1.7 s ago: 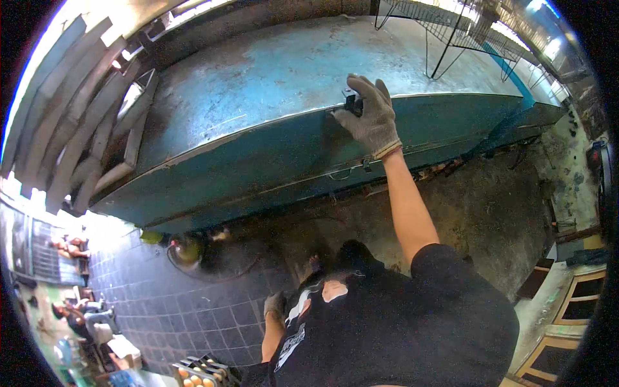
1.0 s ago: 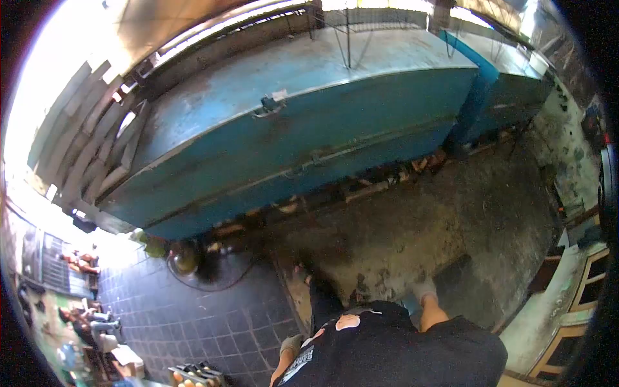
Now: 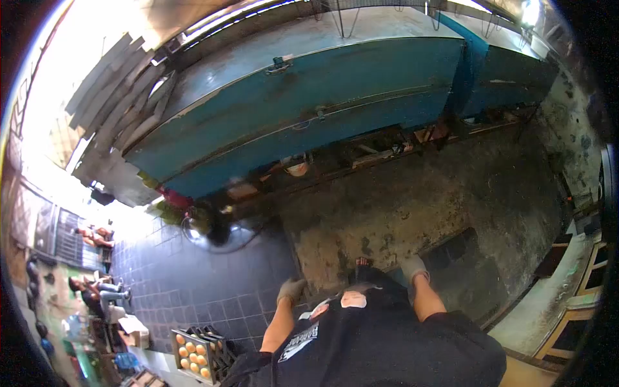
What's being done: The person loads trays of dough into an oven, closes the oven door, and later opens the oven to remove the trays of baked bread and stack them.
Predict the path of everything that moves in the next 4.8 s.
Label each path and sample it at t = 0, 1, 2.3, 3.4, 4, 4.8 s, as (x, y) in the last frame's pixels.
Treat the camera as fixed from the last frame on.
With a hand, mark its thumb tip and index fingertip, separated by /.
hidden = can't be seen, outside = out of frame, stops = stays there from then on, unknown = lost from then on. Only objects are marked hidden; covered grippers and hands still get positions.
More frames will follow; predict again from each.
left hand: (304, 279)/(302, 283) (284, 347)/(284, 346) (290, 348)/(289, 346) (279, 333)/(283, 329) (288, 344)/(286, 315) (213, 348)/(212, 321)
right hand: (399, 257)/(404, 262) (362, 291)/(372, 295) (365, 308)/(373, 310) (353, 314)/(360, 308) (291, 348)/(285, 336) (261, 367)/(266, 356)

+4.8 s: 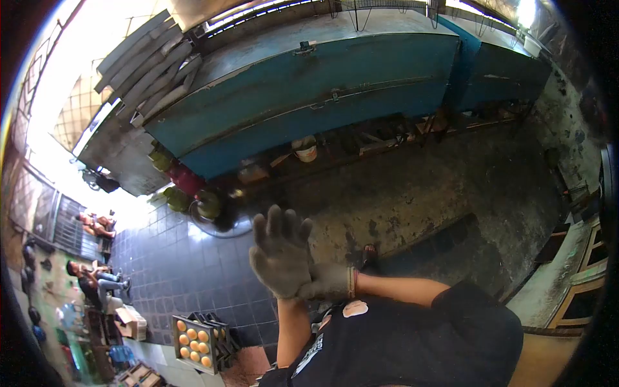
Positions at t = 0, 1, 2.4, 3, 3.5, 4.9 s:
left hand: (254, 252)/(260, 215) (231, 264)/(243, 221) (379, 254)/(378, 257) (351, 263)/(350, 259) (345, 256)/(344, 253) (314, 260)/(313, 268)
right hand: (296, 294)/(297, 291) (292, 309)/(300, 296) (438, 182)/(400, 150) (336, 293)/(317, 278) (331, 292)/(320, 282) (321, 300)/(316, 296)

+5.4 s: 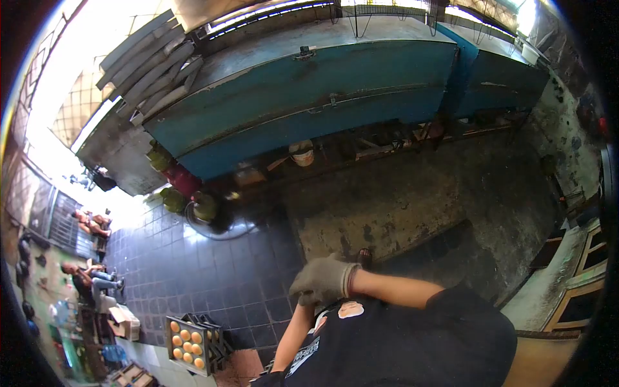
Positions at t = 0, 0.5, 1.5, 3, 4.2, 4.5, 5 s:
blue metal oven door: (313, 78) (313, 78) (313, 78) (313, 78) (278, 120) (282, 131) (286, 132)
left hand: (340, 271)/(335, 269) (299, 327)/(299, 327) (311, 285)/(311, 284) (310, 218)/(308, 221) (257, 175)/(258, 169) (238, 161)/(243, 158) (244, 148)/(247, 153)
right hand: (310, 302)/(305, 293) (387, 267)/(394, 262) (398, 240)/(403, 250) (386, 155)/(391, 155) (310, 89)/(311, 83) (312, 105)/(310, 96) (315, 113)/(309, 106)

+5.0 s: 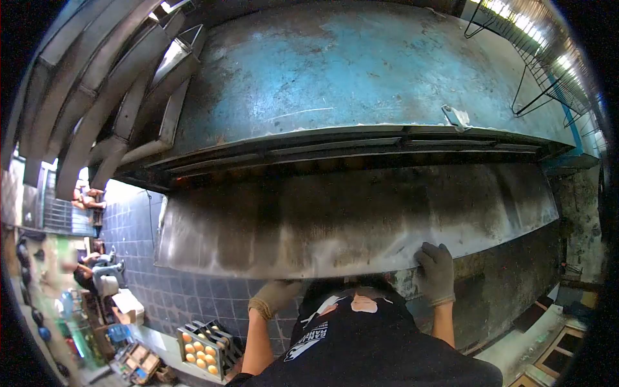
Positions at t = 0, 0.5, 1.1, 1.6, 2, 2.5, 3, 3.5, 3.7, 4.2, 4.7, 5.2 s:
blue metal oven door: (353, 223) (357, 221) (365, 225) (444, 216) stops
metal tray of baked buns: hidden hidden (214, 172) (211, 217) (210, 222) (210, 222) (210, 222) (210, 222) (210, 222) (207, 229) (201, 236) (203, 269)
metal tray of baked buns: hidden hidden (340, 153) (344, 211) (343, 209) (343, 209) (343, 209) (343, 209) (343, 209) (342, 211) (340, 238) (323, 286)
metal tray of baked buns: hidden hidden hidden hidden hidden hidden (449, 157) (468, 200) stops
metal tray of baked buns: hidden hidden hidden hidden hidden hidden (519, 155) (530, 189) stops
left hand: (297, 286)/(298, 281) (296, 170)/(279, 152) (271, 196)/(269, 190) (276, 294)/(274, 287) (289, 302)/(279, 283) (395, 332)/(373, 327) (388, 346)/(371, 341) (364, 371)/(358, 367) (322, 359)/(321, 351) (231, 290)/(240, 272) (237, 299)/(235, 289) (218, 335)/(203, 318)
right hand: (423, 268)/(420, 255) (418, 267)/(415, 250) (407, 280)/(420, 263) (419, 273)/(422, 262) (483, 208)/(485, 202) (499, 150)/(497, 138) (507, 204)/(511, 193) (512, 260)/(519, 248) (495, 280)/(504, 267) (378, 282)/(359, 276) (355, 306)/(344, 299) (345, 364)/(337, 357)

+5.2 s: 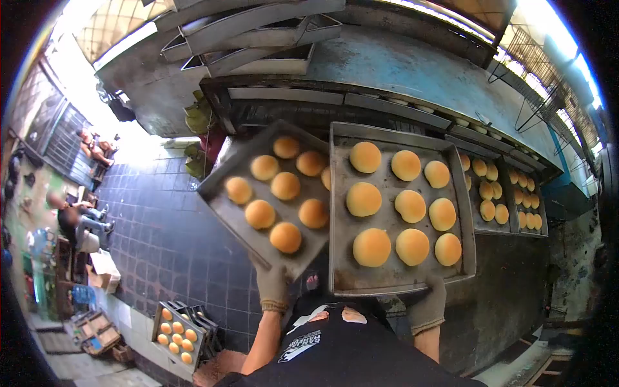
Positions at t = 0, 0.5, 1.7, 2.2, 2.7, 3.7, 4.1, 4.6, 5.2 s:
metal tray of baked buns: (280, 192) (288, 259) (426, 253) (426, 253) hidden hidden hidden hidden hidden
metal tray of baked buns: (406, 208) (349, 202) (356, 201) (428, 195) stops
metal tray of baked buns: (486, 192) (486, 192) (481, 193) (475, 215) (378, 209) (369, 200) (374, 196) (368, 194) (368, 194)
metal tray of baked buns: (527, 200) (527, 200) (527, 200) (527, 200) (527, 200) (527, 200) (526, 200) (525, 202) (505, 232)
left hand: (278, 264)/(257, 247) (281, 239)/(282, 225) (372, 292)/(344, 266) (348, 266)/(318, 235) (294, 257)/(291, 221) (320, 279)/(304, 255) (389, 277)/(381, 266) (384, 275)/(372, 259) (399, 272)/(389, 235)
right hand: (431, 276)/(422, 270) (416, 229)/(410, 232) (470, 224)/(462, 227) (483, 288)/(480, 289) (442, 271)/(435, 256) (497, 238)/(486, 240) (529, 228)/(523, 224) (520, 229)/(515, 227) (496, 309)/(496, 305)

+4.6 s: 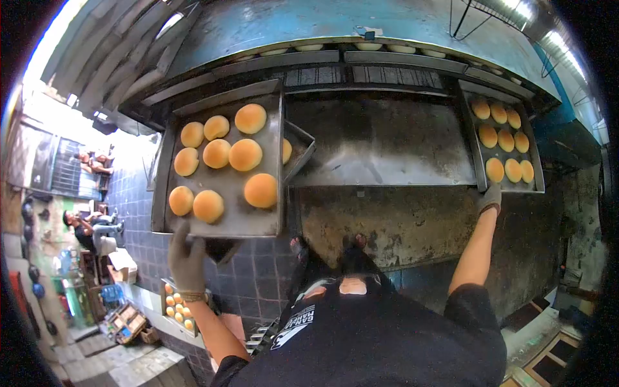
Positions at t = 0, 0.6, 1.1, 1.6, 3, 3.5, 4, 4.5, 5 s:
metal tray of baked buns: (222, 163) (222, 163) (222, 163) (222, 163) (222, 163) (173, 222) (166, 231) (154, 282) (153, 335)
metal tray of baked buns: (505, 140) (425, 194) (173, 210) (168, 183) (186, 175) (219, 162) (212, 169) (141, 230) (122, 293)
left hand: (198, 244)/(188, 228) (169, 243)/(159, 211) (143, 278)/(141, 243) (156, 264)/(148, 237) (117, 220)/(126, 212) (160, 191)/(166, 186) (149, 195)/(154, 193) (123, 274)/(126, 271) (138, 339)/(139, 337)
right hand: (494, 178)/(488, 175) (408, 302)/(412, 296) (316, 257)/(327, 231) (263, 130)/(266, 131) (315, 156)/(312, 157) (320, 161)/(316, 160) (312, 169)/(312, 168) (206, 205)/(213, 200) (133, 268)/(140, 264)

